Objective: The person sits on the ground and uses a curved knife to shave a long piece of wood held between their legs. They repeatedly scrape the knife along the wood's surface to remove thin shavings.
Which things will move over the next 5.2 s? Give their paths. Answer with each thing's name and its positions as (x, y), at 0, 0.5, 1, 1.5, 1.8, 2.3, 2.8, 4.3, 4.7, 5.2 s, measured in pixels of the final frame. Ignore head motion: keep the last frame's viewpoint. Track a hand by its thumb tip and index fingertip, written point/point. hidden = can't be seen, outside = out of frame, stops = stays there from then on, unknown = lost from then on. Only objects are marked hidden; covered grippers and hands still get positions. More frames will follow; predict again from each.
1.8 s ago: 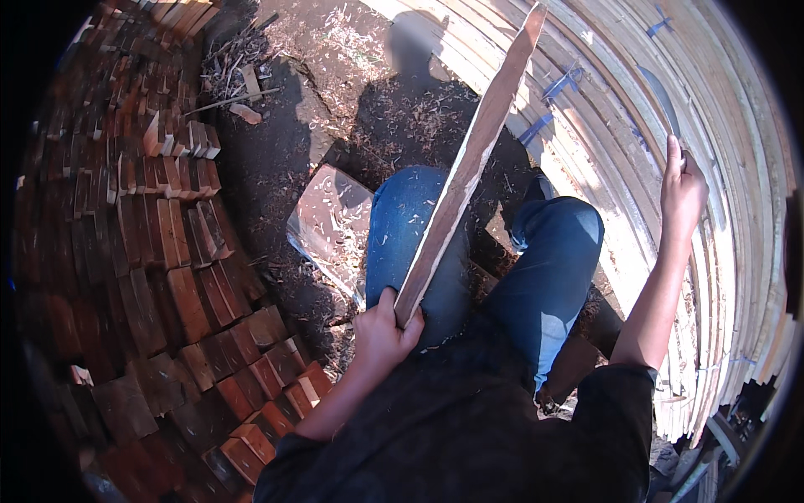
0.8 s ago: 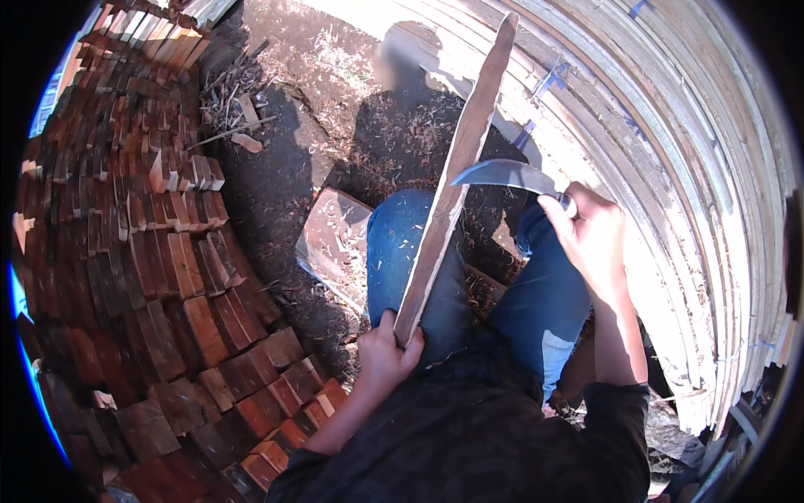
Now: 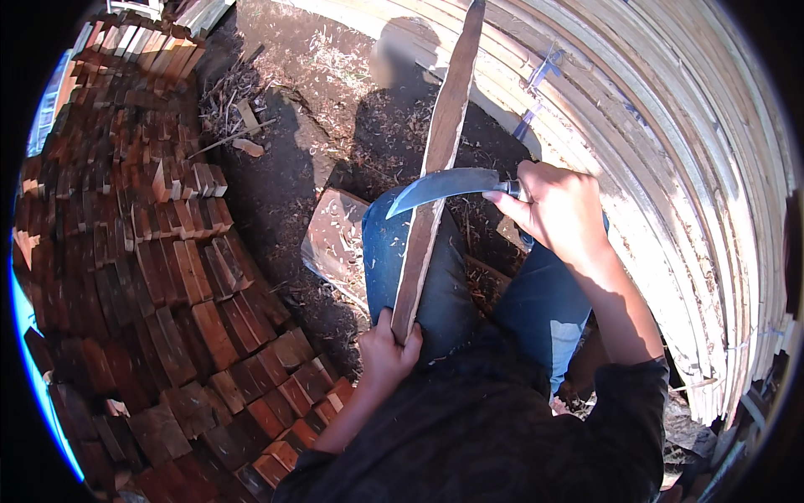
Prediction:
long tapered brown wooden stick: (436, 179) (445, 161) (434, 192) (449, 157) (441, 172) (446, 176) (439, 182) (413, 184) (433, 191) (443, 204)
curved knife: (467, 181) (472, 179) (481, 158) (464, 174) (488, 109) (487, 111) (470, 155) (541, 149) (530, 196) (466, 187)
right hand: (495, 190)/(541, 193) (497, 193)/(547, 196) (507, 160)/(558, 159) (499, 181)/(546, 183) (511, 123)/(559, 123) (510, 137)/(561, 143) (503, 143)/(551, 142) (545, 184)/(553, 210) (532, 222)/(539, 241) (495, 202)/(539, 196)

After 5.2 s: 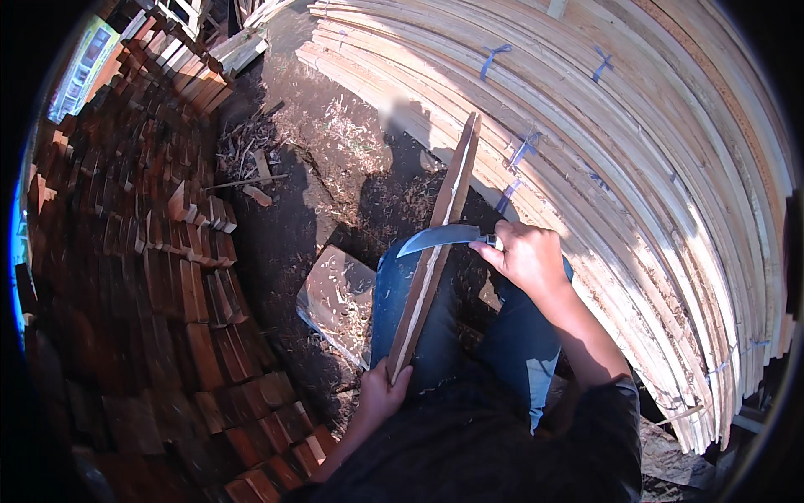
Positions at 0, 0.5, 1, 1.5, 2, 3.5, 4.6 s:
long tapered brown wooden stick: (435, 255) (440, 263) (444, 252) (439, 256) (439, 250) (452, 251) (450, 246)
curved knife: (455, 234) (459, 239) (496, 171) (479, 235) (487, 186) (485, 153) (494, 148)
right hand: (476, 244)/(510, 241) (480, 248)/(516, 245) (536, 173)/(565, 185) (502, 245)/(534, 250) (505, 198)/(538, 202) (500, 164)/(538, 165) (503, 159)/(540, 157)

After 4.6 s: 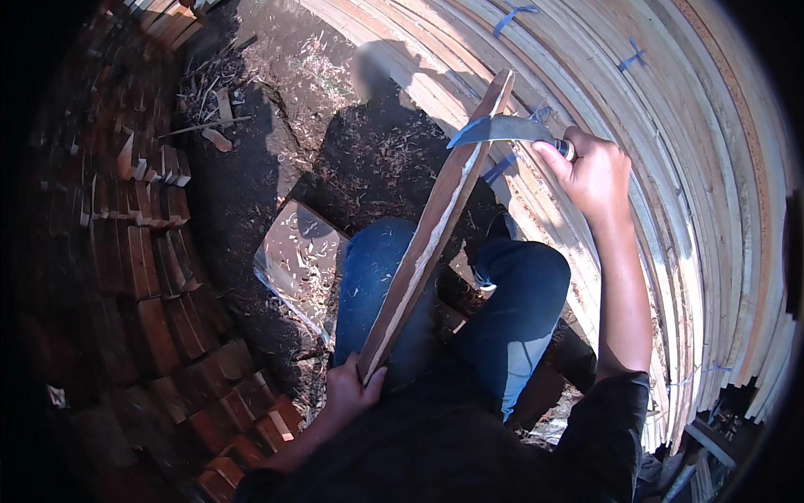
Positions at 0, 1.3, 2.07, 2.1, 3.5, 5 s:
long tapered brown wooden stick: (435, 226) (426, 224) (436, 229) (435, 228) (422, 229) (416, 221)
curved knife: (516, 128) (569, 138) (512, 231) (510, 234) (527, 205) (481, 145)
left hand: (383, 370)/(366, 363) (380, 365)/(366, 363) (391, 358)/(368, 346) (391, 358)/(368, 346) (387, 359)/(370, 355) (379, 358)/(368, 356)
right hand: (528, 146)/(568, 151) (574, 160)/(577, 194) (512, 277)/(506, 272) (508, 281)/(504, 273) (534, 259)/(535, 248) (503, 166)/(539, 174)

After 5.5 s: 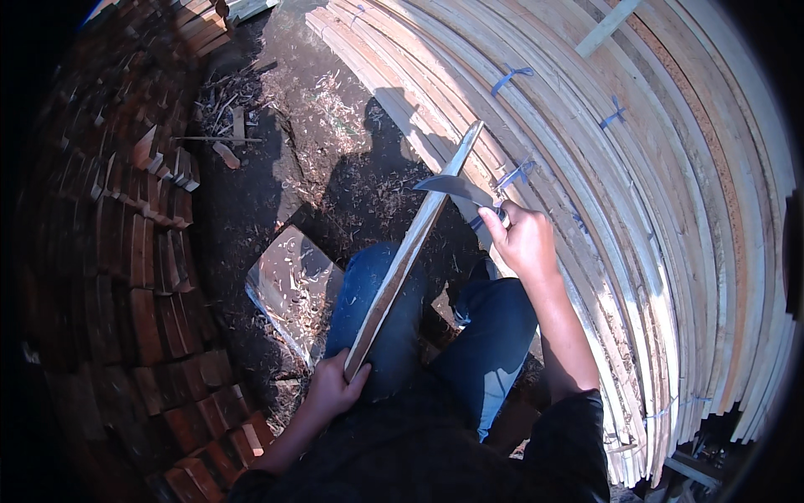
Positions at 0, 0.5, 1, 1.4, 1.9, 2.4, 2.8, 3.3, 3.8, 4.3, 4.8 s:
long tapered brown wooden stick: (408, 251) (414, 256) (406, 254) (406, 252) (406, 250) (406, 246) (400, 246) (400, 243) (394, 253) (406, 249) (426, 258)
curved knife: (466, 190) (554, 132) (472, 178) (476, 169) (461, 169) (480, 151) (467, 144) (500, 143) (453, 248) (500, 233) (484, 206)
right hand: (477, 213)/(506, 225) (548, 158)/(558, 186) (488, 201)/(513, 219) (490, 183)/(519, 194) (480, 191)/(509, 206) (496, 171)/(523, 192) (483, 168)/(514, 184) (506, 174)/(523, 194) (453, 279)/(457, 282) (504, 265)/(497, 268) (502, 232)/(524, 235)

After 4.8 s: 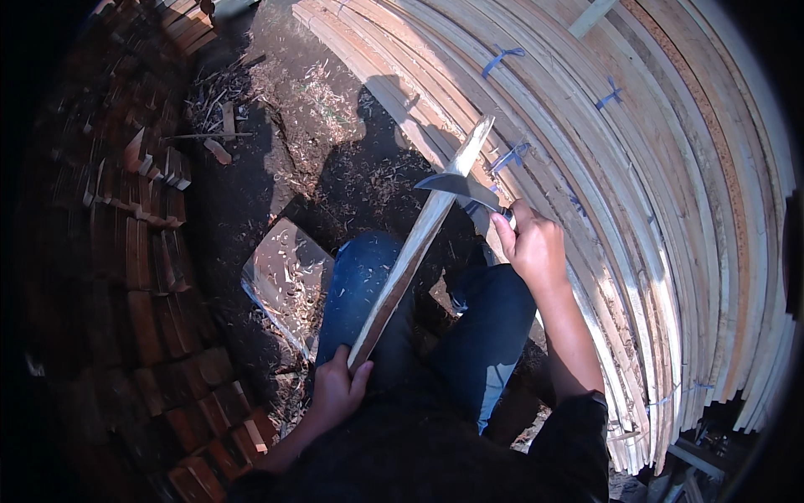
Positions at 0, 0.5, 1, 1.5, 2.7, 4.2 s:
long tapered brown wooden stick: (416, 246) (419, 252) (419, 253) (416, 248) (407, 246) (397, 238)
curved knife: (472, 190) (488, 171) (501, 147) (491, 149) (465, 155) (456, 204)
left hand: (369, 362)/(353, 361) (370, 366)/(353, 362) (370, 364)/(352, 361) (369, 363)/(353, 362) (365, 361)/(350, 360) (353, 358)/(350, 361)
right hand: (492, 216)/(515, 219) (507, 194)/(534, 200) (516, 178)/(540, 188) (511, 175)/(535, 183) (492, 178)/(521, 187) (471, 227)/(481, 245)

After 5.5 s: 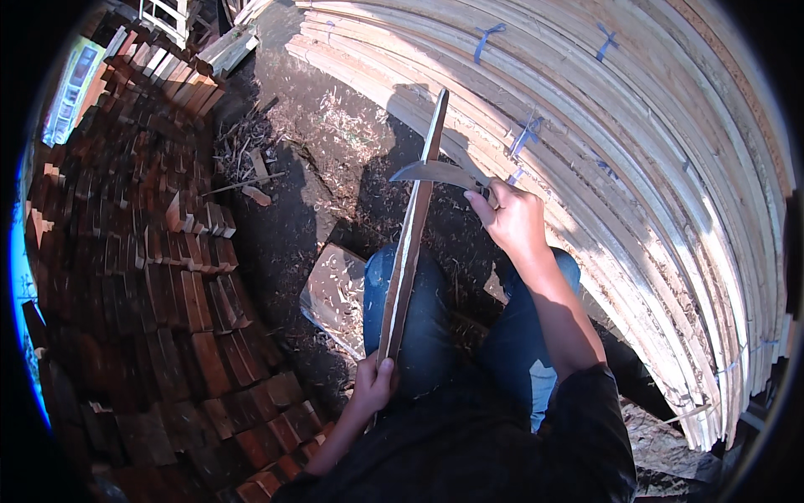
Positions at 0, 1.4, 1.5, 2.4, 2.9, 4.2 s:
long tapered brown wooden stick: (407, 249) (410, 243) (404, 242) (402, 261) (400, 287) (480, 246)
curved knife: (445, 174) (461, 111) (439, 114) (551, 162) (581, 191) (576, 216)
left hand: (388, 356)/(394, 370) (388, 354)/(394, 369) (388, 353)/(393, 368) (381, 347)/(393, 364) (397, 353)/(400, 355) (448, 321)/(448, 342)
right hand: (463, 197)/(493, 206) (478, 130)/(507, 143) (465, 138)/(496, 148) (552, 183)/(543, 214) (575, 217)/(552, 239) (580, 234)/(559, 264)

